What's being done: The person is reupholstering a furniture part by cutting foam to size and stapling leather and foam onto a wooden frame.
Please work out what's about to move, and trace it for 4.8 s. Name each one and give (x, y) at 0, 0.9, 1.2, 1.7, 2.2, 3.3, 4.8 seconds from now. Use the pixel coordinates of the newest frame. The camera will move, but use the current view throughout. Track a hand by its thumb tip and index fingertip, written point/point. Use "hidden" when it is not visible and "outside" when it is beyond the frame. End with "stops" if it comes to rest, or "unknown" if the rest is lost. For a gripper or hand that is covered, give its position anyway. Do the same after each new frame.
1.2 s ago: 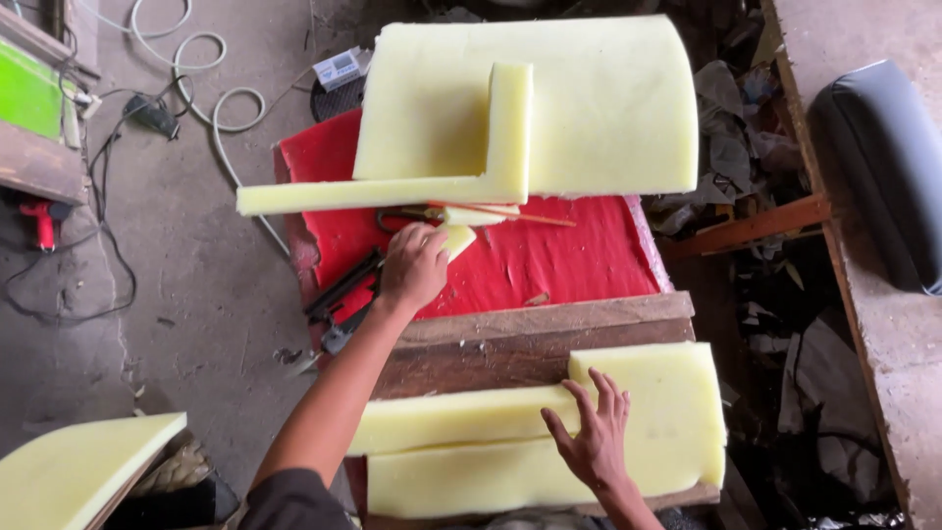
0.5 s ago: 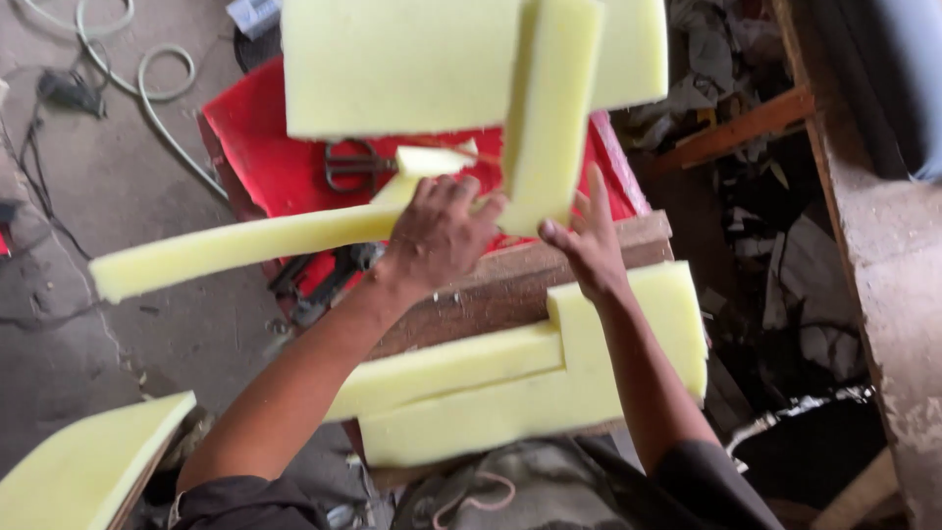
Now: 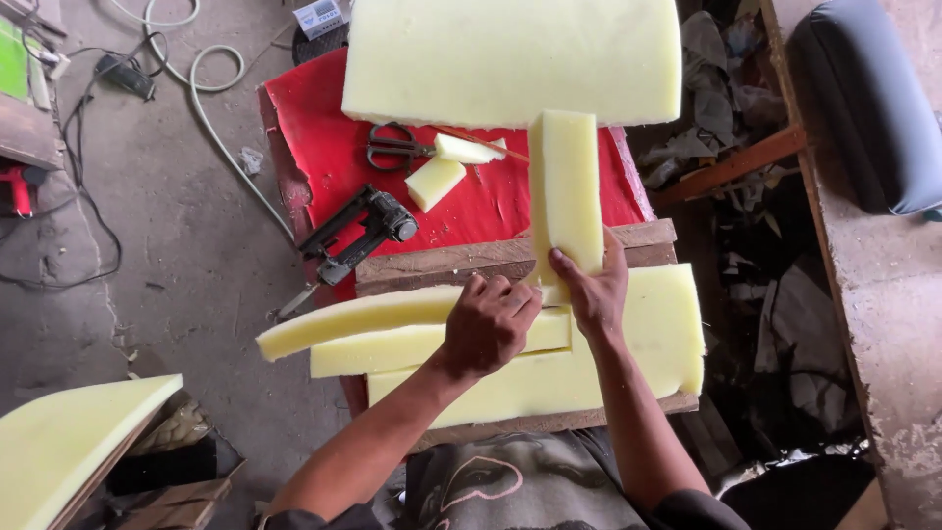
long yellow foam strip: (397, 308) (390, 300) (406, 304) (410, 292) (417, 316) (406, 324) (408, 326)
short thick yellow foam block: (568, 199) (681, 283) (685, 271) (639, 280) (657, 281) (473, 281) (484, 303)
left hand: (520, 302)/(534, 296) (239, 289)/(226, 313) (298, 317)/(268, 344) (438, 309)/(429, 276) (456, 321)/(477, 307) (467, 333)/(476, 320) (491, 312)/(484, 289)
right hand: (554, 249)/(597, 223) (676, 317)/(724, 305) (651, 312)/(703, 292) (627, 320)/(671, 290) (646, 331)/(704, 301) (513, 304)/(494, 268) (489, 324)/(503, 278)

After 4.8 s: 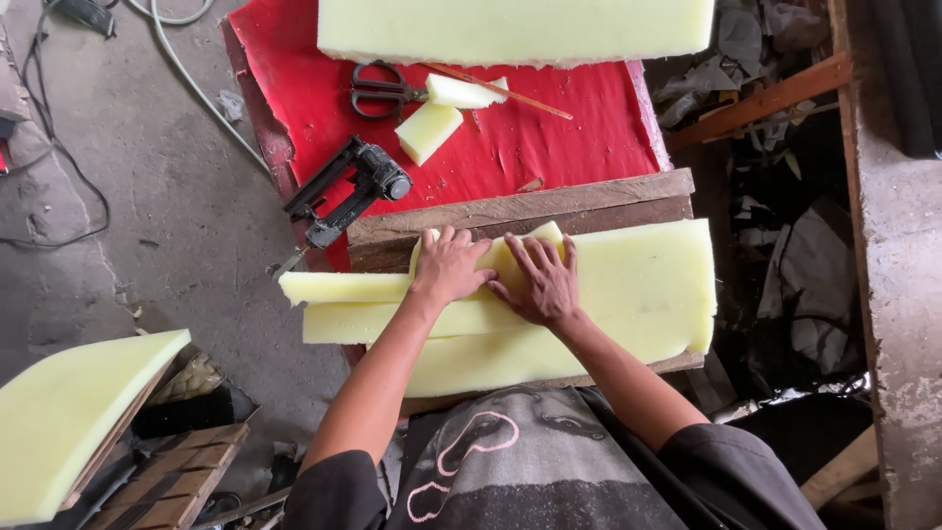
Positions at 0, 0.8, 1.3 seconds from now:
left hand: (496, 272)/(489, 246) (493, 273)/(488, 256) (371, 220)/(344, 180)
right hand: (494, 284)/(508, 235) (501, 287)/(508, 250) (495, 293)/(496, 261)

